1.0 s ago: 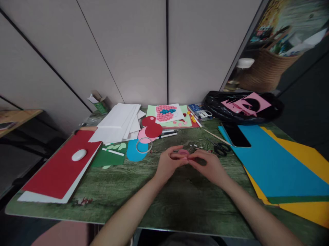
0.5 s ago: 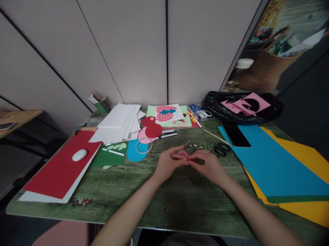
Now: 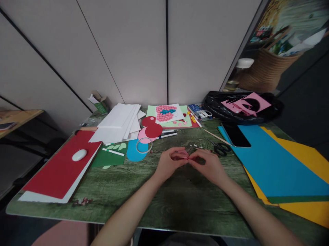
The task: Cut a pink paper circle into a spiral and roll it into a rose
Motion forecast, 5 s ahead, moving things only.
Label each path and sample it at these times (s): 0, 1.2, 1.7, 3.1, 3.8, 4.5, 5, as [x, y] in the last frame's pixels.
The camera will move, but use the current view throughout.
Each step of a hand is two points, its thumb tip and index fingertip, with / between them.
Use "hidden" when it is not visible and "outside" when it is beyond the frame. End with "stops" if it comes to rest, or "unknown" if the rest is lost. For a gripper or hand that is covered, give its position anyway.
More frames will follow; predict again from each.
pink paper spiral: [184, 156] [185, 156] [185, 158] [184, 161] [185, 164] stops
right hand: [190, 159]/[190, 160] [191, 160]/[190, 161] [192, 160]/[190, 161] [191, 163]/[186, 159] [190, 164]/[183, 161] [189, 164]/[186, 161] [188, 167]/[184, 165]

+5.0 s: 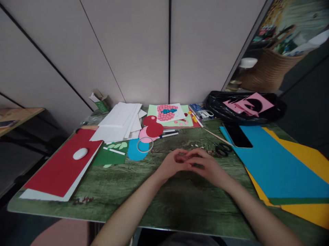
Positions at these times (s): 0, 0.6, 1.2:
pink paper spiral: [188, 163] [194, 164] [188, 171]

